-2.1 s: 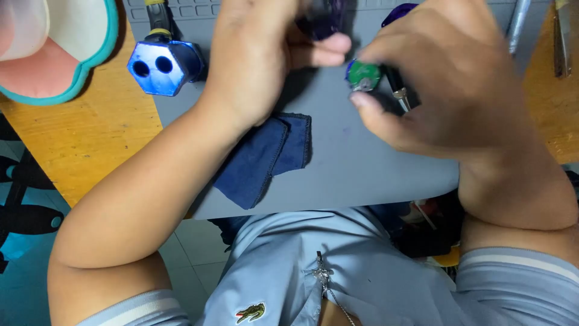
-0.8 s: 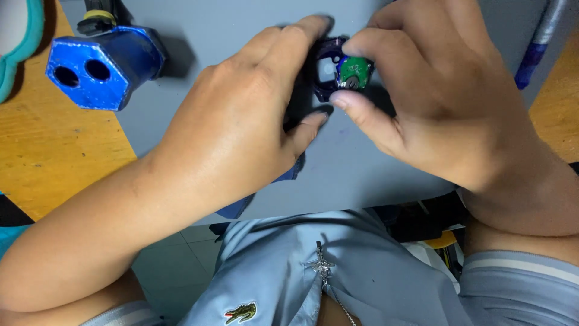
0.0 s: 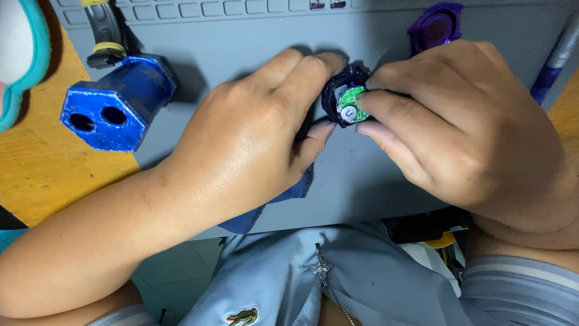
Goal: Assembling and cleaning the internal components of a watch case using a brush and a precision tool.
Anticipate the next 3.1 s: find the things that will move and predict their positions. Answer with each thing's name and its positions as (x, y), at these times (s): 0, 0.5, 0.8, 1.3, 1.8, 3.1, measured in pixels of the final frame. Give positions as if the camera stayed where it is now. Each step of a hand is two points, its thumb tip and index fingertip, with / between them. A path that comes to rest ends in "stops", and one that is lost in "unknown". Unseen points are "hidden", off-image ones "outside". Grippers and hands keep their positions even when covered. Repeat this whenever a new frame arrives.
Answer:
left hand: (324, 127)/(339, 63) (325, 123)/(344, 61) (328, 121)/(344, 61) (328, 120)/(343, 61) (332, 118)/(340, 61) (335, 127)/(326, 82)
right hand: (363, 117)/(372, 98) (358, 114)/(366, 98) (352, 107)/(362, 82) (353, 106)/(364, 76) (346, 108)/(365, 77) (378, 93)/(393, 56)

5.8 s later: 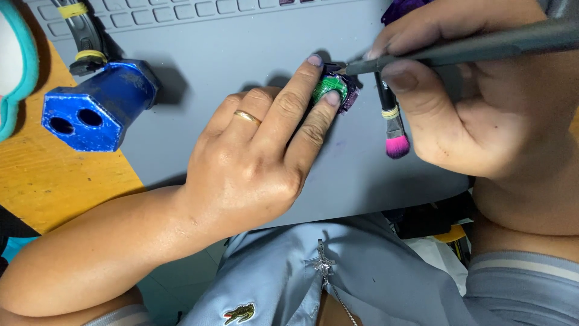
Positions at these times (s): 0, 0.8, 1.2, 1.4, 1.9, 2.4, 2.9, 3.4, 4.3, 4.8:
dark purple watch case: (337, 87) (335, 90) (336, 91) (337, 91) (339, 91) (334, 87) (332, 76) (332, 44) (322, 51) (320, 52)
round green circuit watch module: (332, 91) (330, 93) (331, 93) (331, 94) (335, 93) (328, 91) (328, 81) (326, 47) (318, 52) (316, 54)
gray precision screwdriver: hidden (470, 79) (468, 58) (468, 51) (472, 51) (451, 4) (490, 32) (457, 119) (438, 140) (447, 130)
left hand: (311, 115)/(331, 92) (308, 109)/(331, 87) (307, 110)/(330, 89) (310, 107)/(330, 89) (307, 108)/(330, 89) (303, 103)/(325, 91) (318, 98)/(326, 82) (311, 72)/(321, 46) (317, 79)/(313, 52) (316, 75)/(312, 47)

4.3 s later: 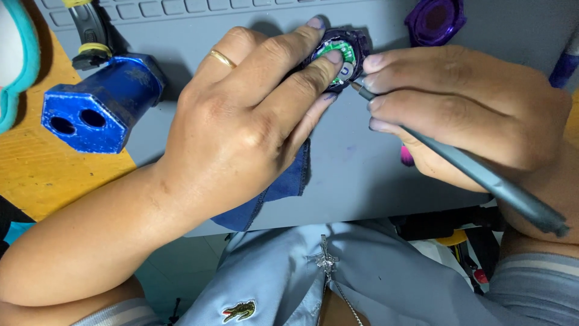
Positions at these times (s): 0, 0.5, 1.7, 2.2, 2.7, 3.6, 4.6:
dark purple watch case: (342, 58) (339, 59) (341, 59) (339, 56) (346, 60) (342, 70) (339, 72)
round green circuit watch module: (337, 60) (335, 61) (336, 60) (333, 58) (345, 69) (340, 79) (335, 79)
gray precision screwdriver: (461, 160) (472, 150) (475, 144) (470, 146) (471, 152) (474, 146) (476, 145)
left hand: (334, 88)/(332, 59) (333, 84)/(331, 54) (328, 78)/(334, 54) (315, 76)/(334, 53) (339, 83)/(348, 35) (334, 83)/(344, 56) (327, 90)/(338, 50)
right hand: (377, 116)/(377, 106) (376, 117)/(381, 103) (376, 110)/(386, 98) (366, 108)/(377, 100) (378, 117)/(377, 100) (386, 120)/(383, 99) (389, 121)/(386, 99)

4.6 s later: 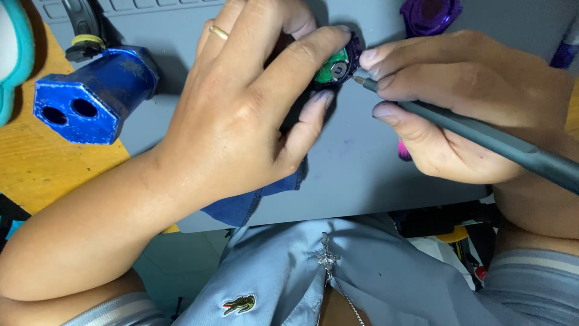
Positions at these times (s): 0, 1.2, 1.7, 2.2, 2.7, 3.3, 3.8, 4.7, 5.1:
dark purple watch case: (337, 59) (325, 61) (341, 75) (344, 77) (350, 76) (354, 78) (351, 80) (369, 72) (374, 66)
round green circuit watch module: (332, 66) (321, 64) (342, 78) (346, 79) (350, 80) (353, 82) (353, 83) (364, 75) (368, 72)
gray precision screwdriver: (475, 132) (523, 100) (403, 111) (400, 106) (398, 100) (397, 102) (394, 107) (490, 73) (561, 47)
left hand: (324, 78)/(335, 35) (298, 104)/(291, 3) (316, 95)/(322, 43) (322, 97)/(322, 50) (325, 93)/(326, 50) (325, 91)/(332, 51) (329, 84)/(330, 56) (337, 114)/(362, 90) (339, 106)/(356, 83)
right hand: (387, 111)/(385, 88) (457, 99)/(445, 75) (357, 89)/(366, 48) (373, 62)/(365, 54) (357, 77)/(369, 58) (357, 80)/(375, 57) (402, 73)/(381, 60) unknown

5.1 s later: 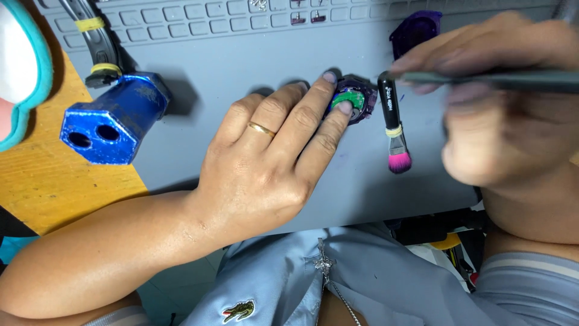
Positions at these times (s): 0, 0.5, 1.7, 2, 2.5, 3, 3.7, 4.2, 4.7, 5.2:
dark purple watch case: (353, 98) (346, 86) (345, 86) (343, 91) (333, 96) (323, 102) (318, 103) (343, 106) (359, 106) (364, 110)
round green circuit watch module: (348, 102) (343, 90) (342, 94) (341, 98) (330, 106) (320, 111) (320, 111) (349, 111) (364, 112) (368, 116)
gray precision screwdriver: (507, 81) (477, 102) (462, 100) (463, 115) (455, 142) (447, 164) (455, 139) (414, 130) (421, 121) (423, 127)
left hand: (325, 129)/(340, 108) (328, 111)/(338, 100) (329, 107)/(347, 99) (329, 113)/(343, 113) (321, 112)/(327, 60) (331, 112)/(329, 88) (325, 118)/(329, 81) (340, 137)/(349, 58) (338, 137)/(359, 62) (340, 142)/(358, 68)
right hand: (467, 74)/(451, 60) (382, 95)/(382, 86) (400, 95)/(390, 93) (404, 119)/(397, 105) (399, 146)/(391, 123) (389, 161)/(381, 138) (411, 137)/(402, 131) (351, 130)/(374, 122) (353, 133)/(382, 114) (371, 138)/(384, 118)

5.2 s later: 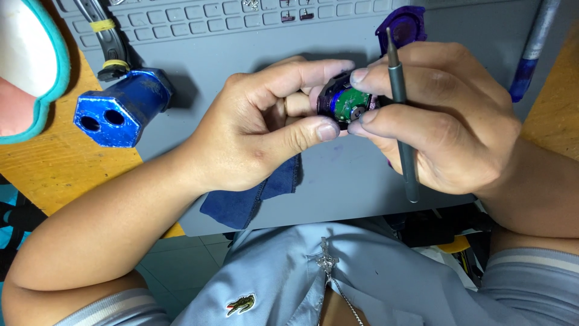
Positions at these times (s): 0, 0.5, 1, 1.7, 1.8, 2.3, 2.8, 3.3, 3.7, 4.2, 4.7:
dark purple watch case: (346, 100) (346, 101) (343, 104) (341, 102) (341, 102) (332, 107) (321, 109) (318, 108) (321, 105) (321, 100) (320, 100)
round green circuit watch module: (350, 105) (350, 105) (348, 106) (346, 105) (346, 105) (336, 112) (324, 115) (321, 114) stops
gray precision screwdriver: (402, 116) (399, 113) (399, 115) (394, 122) (394, 124) (384, 131) (377, 132) (386, 118) (394, 118) (454, 157) (453, 170)
left hand: (330, 133)/(346, 64) (338, 140)/(350, 49) (337, 131)/(343, 52) (336, 131)/(343, 56) (336, 130)/(344, 58) (330, 134)/(343, 66) (333, 121)/(342, 83) (330, 126)/(334, 70) (333, 126)/(338, 71) (325, 122)/(329, 64) (325, 122)/(329, 67)
right hand: (356, 126)/(367, 109) (358, 129)/(367, 109) (359, 127)/(367, 113) (346, 121)/(360, 114) (346, 126)/(360, 118) (345, 132)/(349, 122) (329, 138)/(345, 121) (329, 141)/(363, 122) (345, 124)/(367, 112) (389, 157)/(384, 108) (376, 154)/(376, 114)

